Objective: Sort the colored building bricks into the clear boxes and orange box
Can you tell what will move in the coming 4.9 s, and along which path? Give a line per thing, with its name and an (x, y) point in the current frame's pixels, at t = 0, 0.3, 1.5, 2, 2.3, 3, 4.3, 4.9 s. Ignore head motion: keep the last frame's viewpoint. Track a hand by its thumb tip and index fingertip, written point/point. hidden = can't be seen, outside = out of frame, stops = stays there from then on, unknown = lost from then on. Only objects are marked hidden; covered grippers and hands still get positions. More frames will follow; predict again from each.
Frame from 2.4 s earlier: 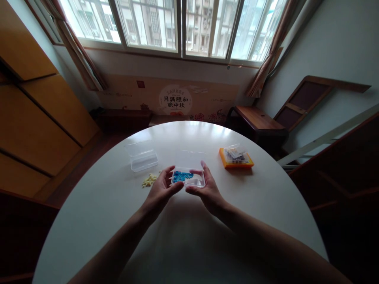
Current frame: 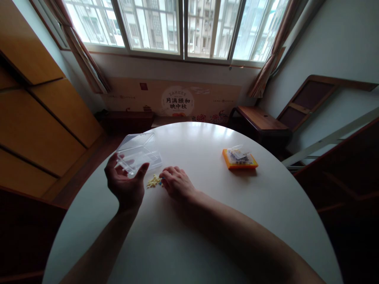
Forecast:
clear rectangular plastic box: (132, 161) (157, 162) (164, 153) stops
bunch of blue bricks: (185, 173) (176, 174) stops
small clear plastic box: (239, 152) (239, 152) (239, 152) (242, 152) (227, 157) (190, 184) (195, 181) (195, 174)
left hand: (149, 163)/(118, 153) (162, 169)/(141, 153) (158, 166)/(152, 163) (167, 169)/(165, 166) (179, 178)/(176, 168) (184, 194)/(190, 183) (195, 189)/(194, 173) (187, 187)/(191, 176)
right hand: (163, 181)/(160, 179) (174, 157)/(173, 156) (186, 160)/(180, 150) (246, 157)/(238, 144) (225, 164)/(220, 147) (189, 201)/(187, 172) (194, 170)/(190, 170) unknown

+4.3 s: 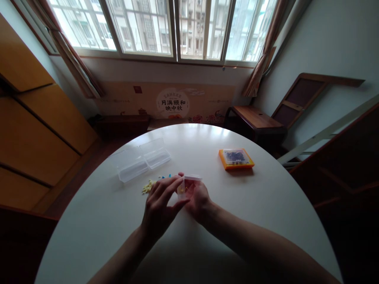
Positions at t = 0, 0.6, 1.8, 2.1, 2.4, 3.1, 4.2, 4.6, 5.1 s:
bunch of blue bricks: (165, 177) (165, 177) (165, 177) (153, 189) (150, 190) (159, 190) stops
small clear plastic box: (186, 188) (185, 181) (131, 172) (133, 172) (135, 172) (162, 171) (176, 158) stops
bunch of bright yellow bricks: (181, 190) hidden (166, 183) stops
clear hinged plastic box: (236, 156) (236, 156) (236, 156) (236, 156) (236, 156) (236, 156) (236, 156) (234, 158) (194, 186)
bunch of dark brown bricks: (236, 156) (236, 156) (236, 156) (236, 156) (236, 156) (236, 156) (236, 156) (235, 158) (197, 185)
left hand: (186, 197)/(184, 181) (178, 194)/(180, 184) (142, 175)/(120, 168) (143, 175)/(121, 168) (144, 175)/(123, 169) (160, 179)/(145, 170) (159, 179)/(149, 170) (162, 181)/(154, 172) (186, 206)/(178, 180)

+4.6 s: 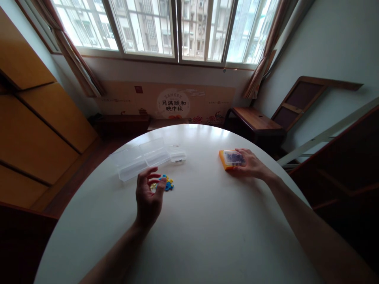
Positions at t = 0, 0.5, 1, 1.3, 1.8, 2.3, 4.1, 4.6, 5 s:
clear hinged plastic box: (235, 158) (197, 183) (191, 192) (194, 194) (196, 199) (186, 192) (179, 183) (147, 169) (144, 169)
bunch of dark brown bricks: (236, 158) (199, 183) (193, 193) (196, 195) (197, 199) (190, 194) (186, 185) (181, 184) (176, 183)
left hand: (164, 178)/(157, 170) (188, 203)/(181, 178) (186, 205)/(190, 189) (188, 204)/(191, 192) (186, 201)/(189, 198) (166, 178)/(167, 174) (180, 192)/(168, 180) (162, 178)/(131, 165) (157, 176)/(127, 164)
right hand: (233, 167)/(235, 150) (201, 197)/(196, 167) (190, 210)/(189, 173) (193, 212)/(192, 174) (193, 218)/(190, 178) (189, 214)/(197, 169) (189, 169)/(184, 170) unknown

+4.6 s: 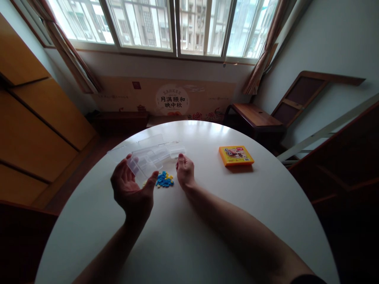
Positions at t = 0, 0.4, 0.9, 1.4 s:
clear hinged plastic box: (144, 164) (142, 164) (149, 164) (190, 151)
bunch of dark brown bricks: (180, 180) (176, 179) (170, 177) (170, 177)
left hand: (160, 174)/(128, 160) (155, 172)/(123, 160) (157, 172)/(130, 160) (163, 175)/(150, 162)

